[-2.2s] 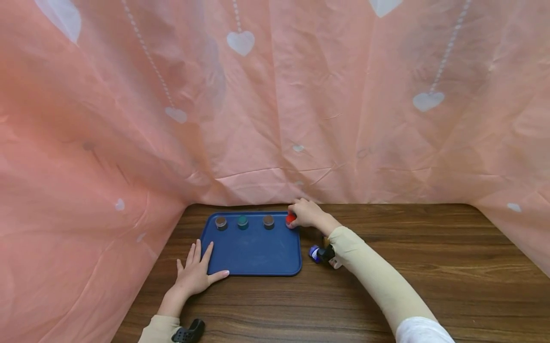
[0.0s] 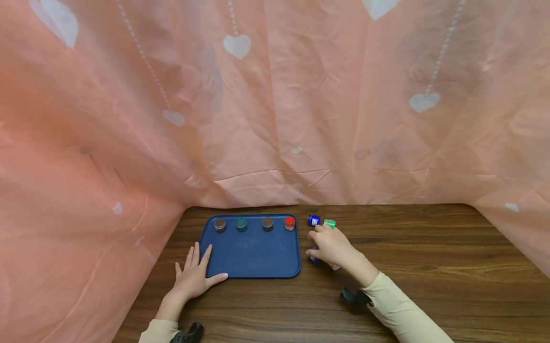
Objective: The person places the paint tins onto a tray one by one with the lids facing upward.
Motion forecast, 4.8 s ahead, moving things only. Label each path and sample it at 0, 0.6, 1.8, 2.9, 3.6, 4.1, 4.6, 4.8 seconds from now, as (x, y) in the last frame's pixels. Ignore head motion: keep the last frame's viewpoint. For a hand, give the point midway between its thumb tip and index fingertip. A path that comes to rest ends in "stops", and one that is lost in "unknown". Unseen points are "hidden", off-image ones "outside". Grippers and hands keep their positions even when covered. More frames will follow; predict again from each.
dark blue paint tin: (315, 259) (313, 254) (311, 254) (309, 252) (296, 246) (275, 242) (250, 242) (241, 242)
right hand: (315, 250) (317, 254) (316, 255) (314, 253) (300, 249) (279, 244) (253, 244) (244, 243)

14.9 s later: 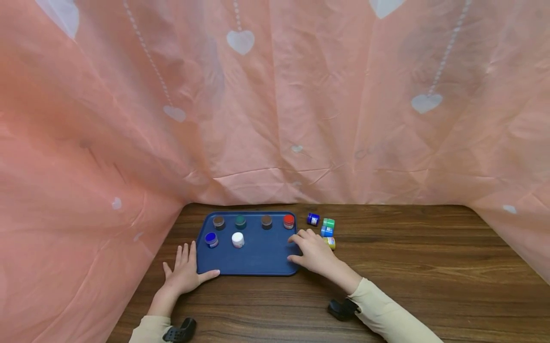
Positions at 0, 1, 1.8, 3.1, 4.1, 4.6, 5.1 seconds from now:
yellow paint tin: (330, 243) hidden (328, 246) (298, 243) (268, 241) stops
right hand: (293, 251) (324, 245) (331, 249) (301, 243) (271, 242) (268, 239) (278, 241)

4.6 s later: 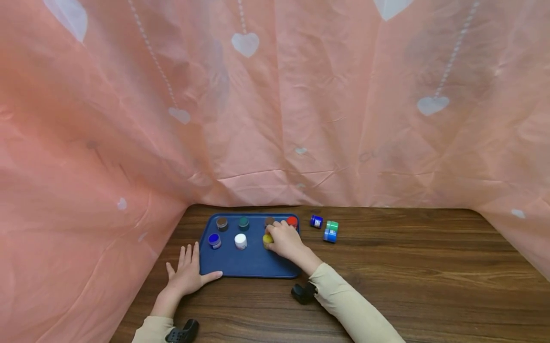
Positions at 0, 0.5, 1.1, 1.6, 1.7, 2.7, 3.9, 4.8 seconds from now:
light blue paint tin: (330, 236) (330, 236) hidden hidden hidden (326, 237) (309, 237) (291, 239)
right hand: (271, 241) (281, 243) (305, 238) (321, 233) (325, 233) (330, 239) (311, 237) (293, 238)

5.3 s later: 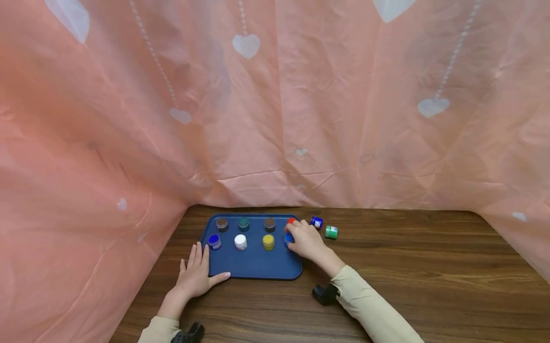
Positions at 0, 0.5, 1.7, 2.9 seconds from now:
right hand: (292, 239) (295, 237) (332, 232) (329, 226)

